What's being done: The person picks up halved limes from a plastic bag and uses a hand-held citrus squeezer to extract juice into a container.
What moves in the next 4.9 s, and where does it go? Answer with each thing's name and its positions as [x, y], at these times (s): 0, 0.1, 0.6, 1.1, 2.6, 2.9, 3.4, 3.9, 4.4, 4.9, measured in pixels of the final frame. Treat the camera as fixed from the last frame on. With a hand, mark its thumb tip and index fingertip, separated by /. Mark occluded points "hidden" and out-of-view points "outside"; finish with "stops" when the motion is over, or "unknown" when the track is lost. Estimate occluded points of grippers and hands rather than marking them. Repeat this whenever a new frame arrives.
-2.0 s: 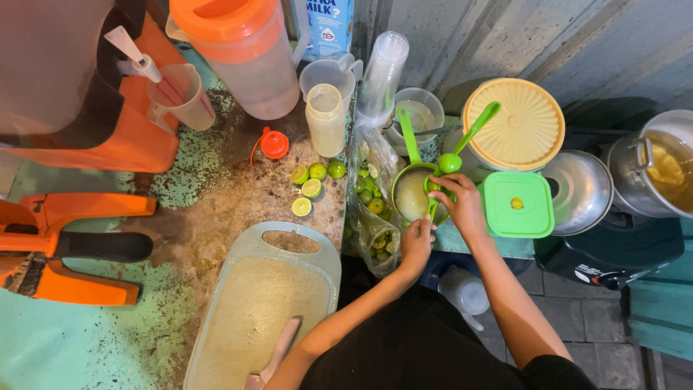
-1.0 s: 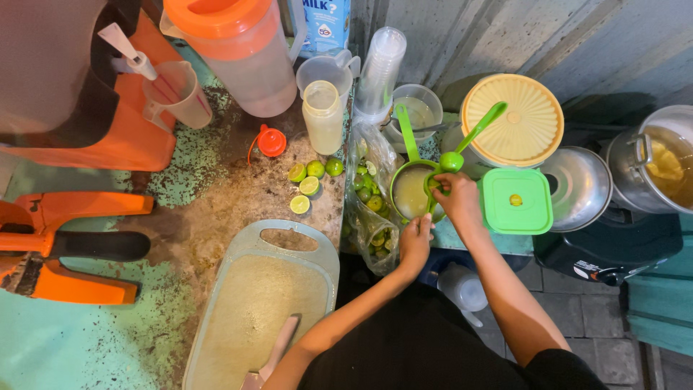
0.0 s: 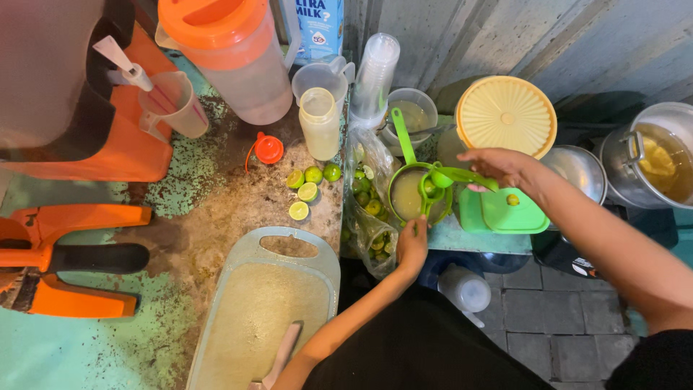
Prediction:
green citrus squeezer: [439, 183] [441, 179] [443, 189] [441, 193] [432, 195] stops
left hand: [423, 217]/[426, 228] [424, 214]/[424, 222] [422, 217]/[422, 229] [422, 219]/[423, 229] [450, 230]/[448, 227] [455, 236]/[455, 229] [452, 243]/[432, 242] [449, 250]/[428, 257] stops
right hand: [463, 160]/[462, 169] [454, 173]/[456, 178] [465, 194]/[426, 213] [463, 203]/[421, 207] [441, 211]/[430, 213] [431, 213]/[417, 214] [431, 220]/[420, 214] [429, 225]/[423, 222] stops

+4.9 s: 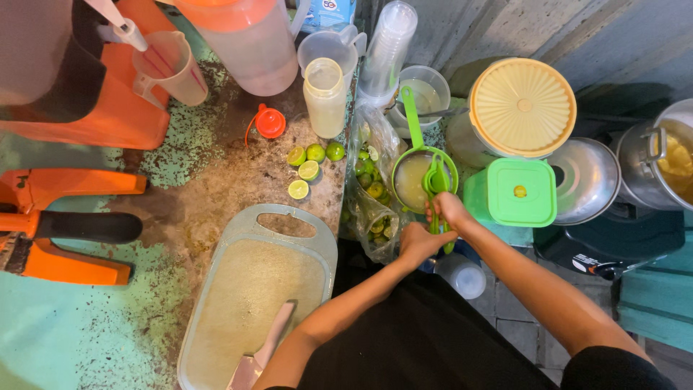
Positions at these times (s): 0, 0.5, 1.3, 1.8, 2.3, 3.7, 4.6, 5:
green citrus squeezer: [437, 184] [444, 178] [445, 165] [447, 165] [441, 169] [449, 164] [443, 173] [450, 173]
lime half: [335, 151] [335, 151] [335, 151] [335, 151] [335, 151] [440, 179] [436, 172] hidden
left hand: [453, 237]/[430, 245] [432, 206]/[437, 223] [433, 209]/[431, 224] [434, 211]/[435, 226] [434, 215]/[428, 225] [437, 210]/[434, 218] [424, 201]/[433, 213] [433, 200]/[437, 203]
right hand: [434, 208]/[429, 208] [455, 161]/[452, 180] [438, 188]/[436, 178] [421, 166]/[413, 165] [352, 167]/[350, 153] [438, 185]/[439, 175] [480, 144]/[474, 156] [455, 185]/[431, 188]

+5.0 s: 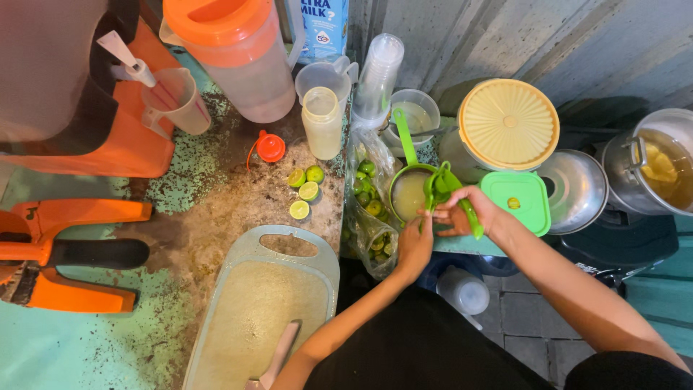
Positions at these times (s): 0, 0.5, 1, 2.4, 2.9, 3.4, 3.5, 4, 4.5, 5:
lime half: hidden hidden hidden hidden hidden hidden hidden [440, 195] [381, 189] hidden
left hand: [427, 213]/[432, 216] [427, 214]/[431, 214] [413, 214]/[430, 244] [410, 215]/[430, 235] [418, 212]/[429, 236] [420, 216]/[430, 243] [421, 217]/[430, 245] [423, 220]/[431, 243] [427, 231]/[432, 255] [426, 233]/[430, 251]
right hand: [448, 198]/[426, 202] [452, 205]/[427, 201] [430, 211]/[428, 215] [429, 214]/[424, 214] [469, 148]/[448, 172] [432, 198]/[430, 185] [432, 201]/[428, 188] [441, 193]/[437, 190] [380, 185]/[374, 182] [373, 182]/[369, 173]

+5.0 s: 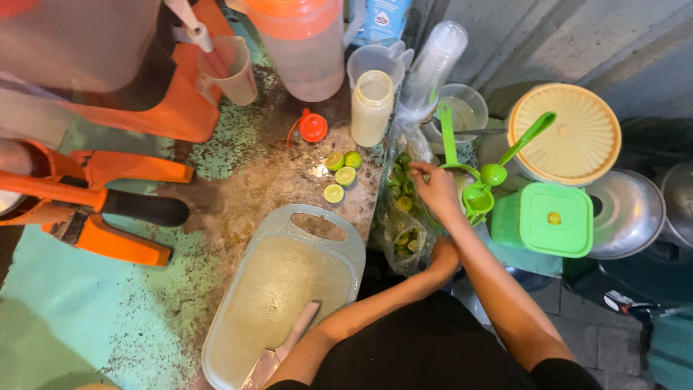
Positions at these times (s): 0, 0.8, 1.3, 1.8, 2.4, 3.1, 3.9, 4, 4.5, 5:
lime half: [335, 161] [365, 175] [484, 194] [485, 191] [483, 190] [474, 184] hidden hidden hidden hidden
left hand: [459, 234]/[460, 253] [462, 222]/[467, 247] [463, 220]/[469, 248] [465, 219]/[470, 246] [464, 217]/[470, 243] [461, 213]/[467, 241] [457, 214]/[460, 241] [457, 215]/[460, 242] [445, 217]/[457, 242] [492, 236]/[484, 224]
right hand: [414, 175]/[410, 165] [367, 190]/[369, 174] [488, 193]/[498, 189] [491, 188]/[498, 185] [489, 189]/[497, 187] [494, 172]/[491, 182] [494, 209]/[456, 208] [490, 211]/[456, 208] [470, 218]/[470, 220] [476, 211]/[463, 205]

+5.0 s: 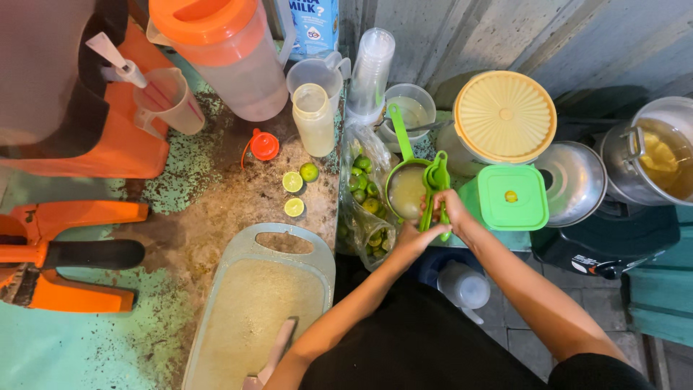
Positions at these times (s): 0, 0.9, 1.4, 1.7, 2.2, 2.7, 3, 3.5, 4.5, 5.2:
lime half: [309, 171] [309, 171] [309, 171] [309, 171] [309, 171] [309, 171] [309, 171] [309, 171] [303, 177] [428, 183]
left hand: [446, 226]/[440, 216] [448, 243]/[428, 249] [446, 242]/[432, 249] [451, 239]/[439, 224] [421, 212]/[424, 231] [421, 214]/[425, 231] [421, 214]/[425, 232] [425, 216]/[430, 234] [422, 219]/[423, 236] [419, 215]/[424, 233]
right hand: [436, 204]/[423, 200] [417, 206]/[419, 209] [415, 205]/[420, 209] [416, 203]/[414, 209] [469, 147]/[446, 162] [427, 193]/[426, 180] [428, 189]/[427, 182] [449, 168]/[439, 173] [301, 188]/[296, 164] [429, 193]/[433, 178]

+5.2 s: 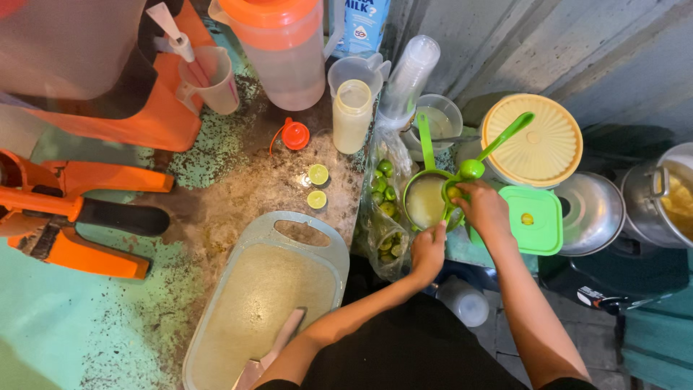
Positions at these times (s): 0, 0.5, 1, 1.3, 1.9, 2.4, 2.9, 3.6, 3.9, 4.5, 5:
green citrus squeezer: [463, 180] [465, 180] [463, 174] [456, 174] [464, 193] [459, 194] [453, 196] [448, 201] [446, 199] [452, 204] [456, 191]
left hand: [441, 223]/[443, 241] [446, 222]/[445, 240] [443, 217]/[444, 235] [437, 216]/[441, 235] [442, 219]/[440, 234] [440, 221]/[436, 227] [430, 214]/[436, 215] [429, 216]/[439, 235] [428, 218]/[437, 240] [423, 221]/[445, 235] [438, 225]/[448, 247]
right hand: [454, 202]/[460, 188] [454, 198]/[459, 187] [453, 193]/[462, 185] [515, 135]/[510, 129] [502, 173]/[502, 172] [474, 212]/[436, 216] [453, 222]/[455, 221] [436, 225]/[434, 231] [432, 224]/[426, 234] [446, 226]/[433, 221] [502, 164]/[475, 177]

